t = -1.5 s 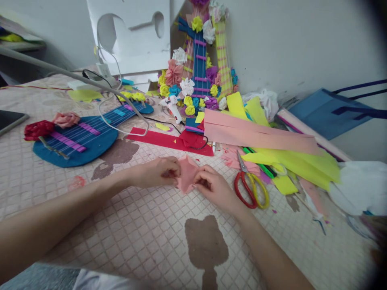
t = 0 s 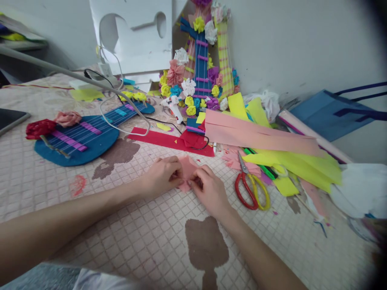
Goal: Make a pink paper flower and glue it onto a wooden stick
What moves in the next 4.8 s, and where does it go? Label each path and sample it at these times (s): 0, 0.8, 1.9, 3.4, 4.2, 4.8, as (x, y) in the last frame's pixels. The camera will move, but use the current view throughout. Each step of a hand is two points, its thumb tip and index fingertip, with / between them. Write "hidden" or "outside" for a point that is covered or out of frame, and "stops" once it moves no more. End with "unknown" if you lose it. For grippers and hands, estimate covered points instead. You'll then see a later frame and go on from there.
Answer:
left hand: (180, 179)/(177, 180) (178, 179)/(181, 178) (180, 178)/(182, 181) (179, 186)/(185, 174) (177, 180)/(175, 181) (177, 178)/(176, 180)

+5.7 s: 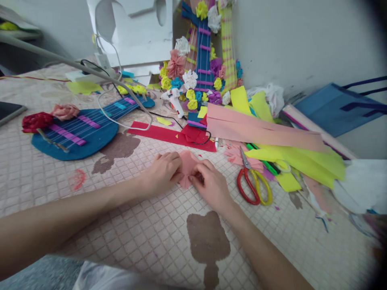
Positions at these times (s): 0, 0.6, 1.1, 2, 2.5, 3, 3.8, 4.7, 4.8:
left hand: (179, 173)/(178, 175) (182, 172)/(180, 174) (181, 178)/(181, 175) (182, 184)/(181, 175) (180, 171)/(183, 175) (180, 180)/(186, 179) (181, 175)/(183, 174) (178, 158)/(182, 161) (178, 159)/(182, 161)
right hand: (193, 176)/(193, 177) (194, 176)/(191, 178) (191, 183)/(190, 179) (184, 183)/(190, 178) (183, 183)/(190, 178) (202, 177)/(200, 170) (211, 165)/(208, 165) (205, 167)/(192, 162) (204, 166)/(192, 160)

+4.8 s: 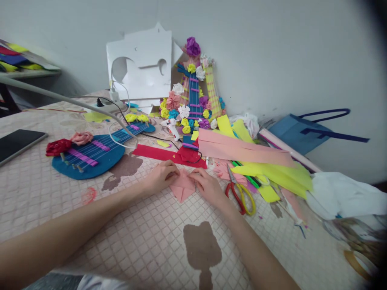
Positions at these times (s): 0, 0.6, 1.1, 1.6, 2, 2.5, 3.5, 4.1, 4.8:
small pink paper piece: (183, 185) (182, 186) (184, 193) (179, 192) (179, 189) (178, 189) (178, 189) (179, 187) (181, 191)
left hand: (175, 175)/(179, 177) (173, 173)/(180, 175) (179, 206)/(181, 193) (167, 201)/(170, 201) (167, 197)/(167, 199) (170, 197)/(166, 198) (167, 197)/(167, 197) (175, 196)/(168, 197) (178, 179)/(181, 176)
right hand: (197, 182)/(187, 177) (196, 179)/(188, 178) (196, 195)/(193, 195) (192, 201)/(189, 202) (192, 197)/(191, 199) (189, 196)/(190, 200) (188, 195)/(190, 197) (184, 195)/(187, 194) (201, 185)/(202, 187)

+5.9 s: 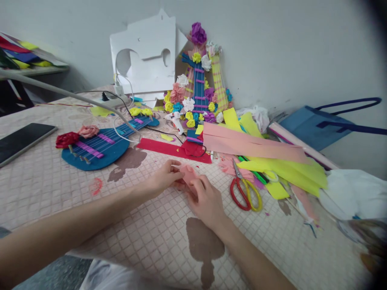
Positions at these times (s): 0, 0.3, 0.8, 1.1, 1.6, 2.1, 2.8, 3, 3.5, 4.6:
small pink paper piece: (189, 175) (191, 176) (192, 186) (191, 185) (191, 185) (191, 186) (192, 187) (191, 186) stops
left hand: (184, 173)/(181, 165) (175, 178)/(179, 162) (182, 182)/(181, 188) (181, 187)/(181, 189) (182, 189)/(180, 189) (183, 188)/(181, 188) (182, 189)/(179, 190) (183, 188)/(179, 189) (181, 187)/(178, 188) (184, 188)/(182, 187)
right hand: (189, 192)/(189, 187) (199, 188)/(194, 189) (202, 192)/(197, 191) (202, 194)/(197, 194) (202, 194)/(201, 196) (200, 192)/(201, 195) (200, 191)/(202, 196) (200, 191)/(203, 196) (200, 191)/(201, 194) (196, 190)/(197, 191)

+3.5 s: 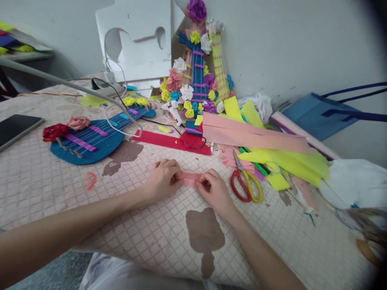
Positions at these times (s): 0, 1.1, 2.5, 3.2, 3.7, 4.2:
left hand: (180, 180)/(177, 181) (183, 181)/(181, 181) (182, 173)/(182, 175) (179, 171)/(179, 173) (179, 171)/(179, 172) (188, 173)/(188, 166)
right hand: (200, 183)/(201, 187) (195, 183)/(197, 183) (201, 175)/(199, 178) stops

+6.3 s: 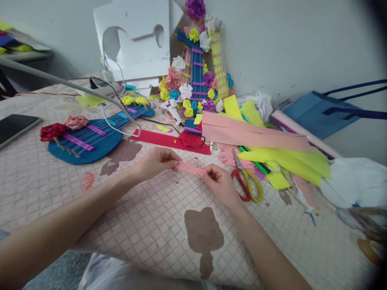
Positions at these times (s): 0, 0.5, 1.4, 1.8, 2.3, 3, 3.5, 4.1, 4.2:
small pink paper piece: (190, 169) (192, 169) (196, 171) (200, 162) (200, 162) (197, 163) (196, 170) (203, 165) (202, 165)
left hand: (180, 164)/(180, 164) (184, 169)/(182, 165) (189, 167)/(188, 169) (205, 169)/(201, 168) (193, 153)/(190, 157) (196, 157)/(193, 160) (197, 161)/(192, 166) (192, 152)/(190, 156) (196, 159)/(192, 161)
right hand: (201, 174)/(202, 178) (200, 173)/(203, 178) (202, 174)/(202, 177) (207, 167)/(206, 172) (207, 167)/(206, 172) (200, 171)/(200, 177) (200, 172)/(200, 179) (207, 168)/(207, 176) (206, 169)/(206, 176)

